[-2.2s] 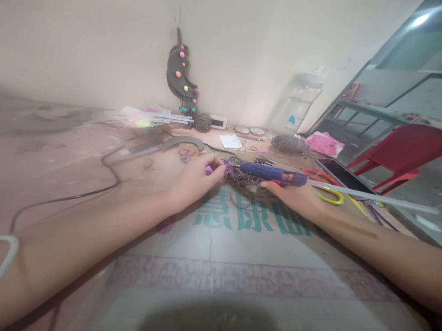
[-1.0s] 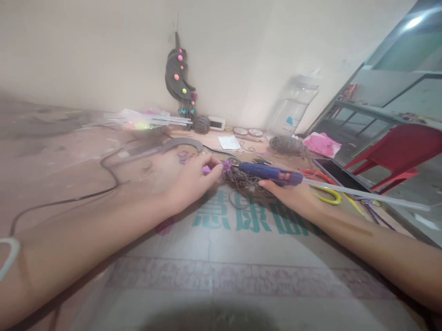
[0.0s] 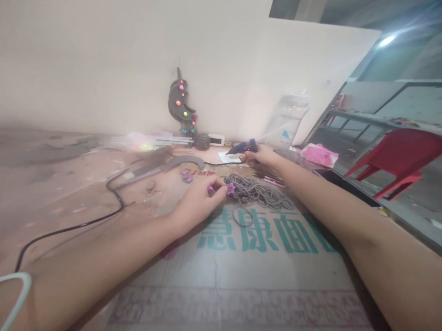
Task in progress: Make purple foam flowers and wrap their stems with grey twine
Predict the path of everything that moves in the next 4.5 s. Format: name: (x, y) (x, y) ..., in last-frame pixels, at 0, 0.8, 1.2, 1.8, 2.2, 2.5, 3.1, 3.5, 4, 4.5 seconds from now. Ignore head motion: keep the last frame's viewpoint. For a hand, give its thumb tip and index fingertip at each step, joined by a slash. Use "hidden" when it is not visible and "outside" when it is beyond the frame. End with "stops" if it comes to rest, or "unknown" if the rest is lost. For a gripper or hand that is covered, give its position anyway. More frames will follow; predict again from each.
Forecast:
blue hot glue gun: (265, 145) (246, 151) stops
purple foam flower: (230, 188) (229, 184) (228, 184) (233, 192) (234, 192) (234, 192) (238, 199) (239, 204) stops
short grey twine strand: (240, 218) (240, 218) (238, 215) (253, 207) (252, 207) (267, 207) (250, 209) (247, 211) (247, 213) hidden
left hand: (227, 187)/(225, 196) (225, 183)/(224, 191) (225, 183)/(224, 190) (230, 191)/(229, 198) (230, 192)/(229, 198) (230, 191)/(229, 198) (233, 199)/(231, 204) (233, 203)/(230, 208) stops

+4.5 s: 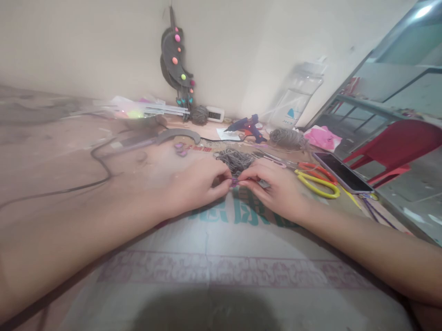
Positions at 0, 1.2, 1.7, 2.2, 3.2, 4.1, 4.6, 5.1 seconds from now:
purple foam flower: (234, 182) (232, 171) (235, 170) (236, 170) (234, 178) (235, 178) (237, 178) (238, 180)
left hand: (229, 182)/(227, 185) (226, 171)/(227, 176) (229, 169)/(228, 174) (233, 173)/(230, 160) (227, 176)/(237, 174) (231, 179)/(232, 187) (236, 178)/(232, 186) (236, 180)/(234, 187)
right hand: (241, 181)/(240, 183) (255, 162)/(250, 158) (241, 171)/(241, 173) (240, 171)/(239, 174) (248, 174)/(242, 176) (249, 177)/(239, 175) (246, 180)/(239, 175) (243, 185)/(243, 182)

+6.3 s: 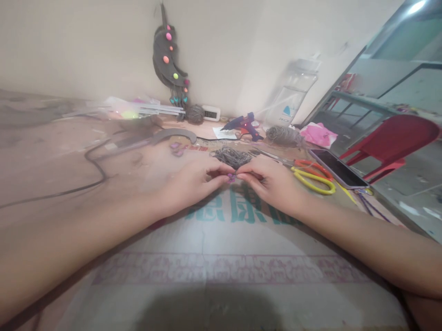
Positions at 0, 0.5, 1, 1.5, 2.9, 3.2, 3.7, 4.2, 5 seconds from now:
left hand: (229, 177)/(235, 176) (231, 179)/(233, 180) (227, 177)/(228, 182) (228, 173)/(228, 177) (232, 173)/(230, 176) (229, 174)/(228, 177) (229, 174)/(227, 178) (231, 177)/(237, 169) (233, 175)/(228, 178)
right hand: (238, 175)/(237, 177) (236, 177)/(234, 180) (241, 170)/(234, 179) (234, 174)/(230, 170) (231, 170)/(234, 175) (231, 173)/(234, 178) (231, 172)/(232, 177) (231, 175)/(235, 180) (232, 171)/(236, 177)

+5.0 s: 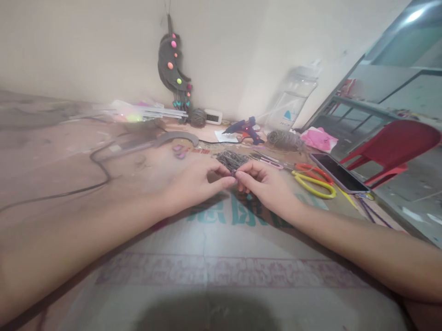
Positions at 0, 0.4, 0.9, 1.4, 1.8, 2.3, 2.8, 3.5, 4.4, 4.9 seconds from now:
purple foam flower: (235, 176) (234, 179) (230, 176) (232, 177) (232, 178) (232, 179) (232, 179) (234, 184) stops
small thread snips: (267, 160) (267, 160) (267, 160) (266, 161) (265, 154) (262, 154) (251, 171) (245, 179) stops
right hand: (233, 174)/(237, 180) (238, 167)/(237, 172) (273, 150)/(269, 149) (264, 164)/(264, 166) (272, 159)/(264, 151) (268, 143)/(256, 156) (248, 173)/(241, 152) (243, 186)/(237, 167) (243, 187)/(236, 171) (243, 187)/(236, 173)

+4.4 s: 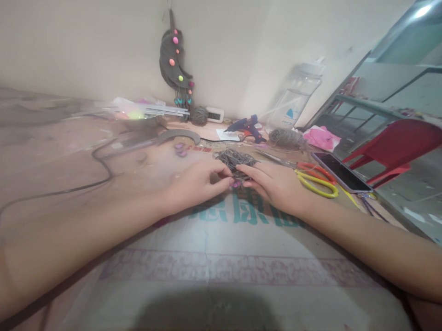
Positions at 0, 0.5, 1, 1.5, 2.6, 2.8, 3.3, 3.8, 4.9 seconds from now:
purple foam flower: (237, 184) (237, 184) (224, 165) (228, 168) (229, 169) (229, 169) (227, 170) (230, 180) (233, 171)
short grey twine strand: hidden hidden hidden hidden hidden hidden hidden (239, 182) (239, 171)
small thread snips: (246, 179) (246, 181) (244, 188) stops
loose pile of grey twine: (237, 161) (237, 161) (237, 161) (237, 161) (237, 161) (237, 161) (240, 166) (245, 147) (250, 146)
left hand: (231, 180)/(229, 185) (231, 180)/(230, 185) (222, 160)/(220, 169) (227, 164)/(223, 173) (227, 166)/(225, 174) (227, 166)/(225, 174) (225, 168)/(224, 176) (227, 176)/(226, 183) (227, 170)/(226, 179)
right hand: (245, 185)/(238, 169) (245, 185)/(237, 171) (244, 186)/(236, 175) (252, 175)/(240, 169) (258, 176)/(251, 180) (258, 174)/(248, 174) (258, 178)/(249, 174) (253, 159)/(247, 148) (242, 174)/(234, 164)

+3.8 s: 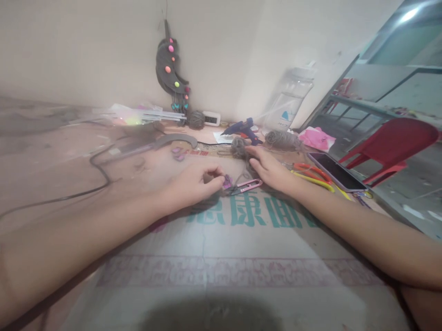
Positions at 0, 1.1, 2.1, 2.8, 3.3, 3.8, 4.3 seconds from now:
purple foam flower: (227, 183) (229, 174) (232, 180) (231, 177) (226, 169) (227, 174) (228, 177)
short grey twine strand: (235, 185) (236, 174) hidden hidden (233, 177) (233, 181) (234, 181)
small thread snips: (246, 187) (246, 187) (246, 187) (246, 187) (238, 190) (246, 174) (243, 164)
left hand: (224, 178)/(223, 186) (223, 173)/(223, 182) (231, 178)/(229, 180) (231, 178)/(227, 183) (225, 170)/(223, 177) (225, 174)/(223, 180) (225, 177)/(222, 184)
right hand: (250, 161)/(243, 150) (238, 177)/(230, 166) (233, 182)/(234, 184) (234, 178)/(235, 181) (242, 191)/(240, 191) (249, 175)/(240, 169) (242, 171)/(237, 163)

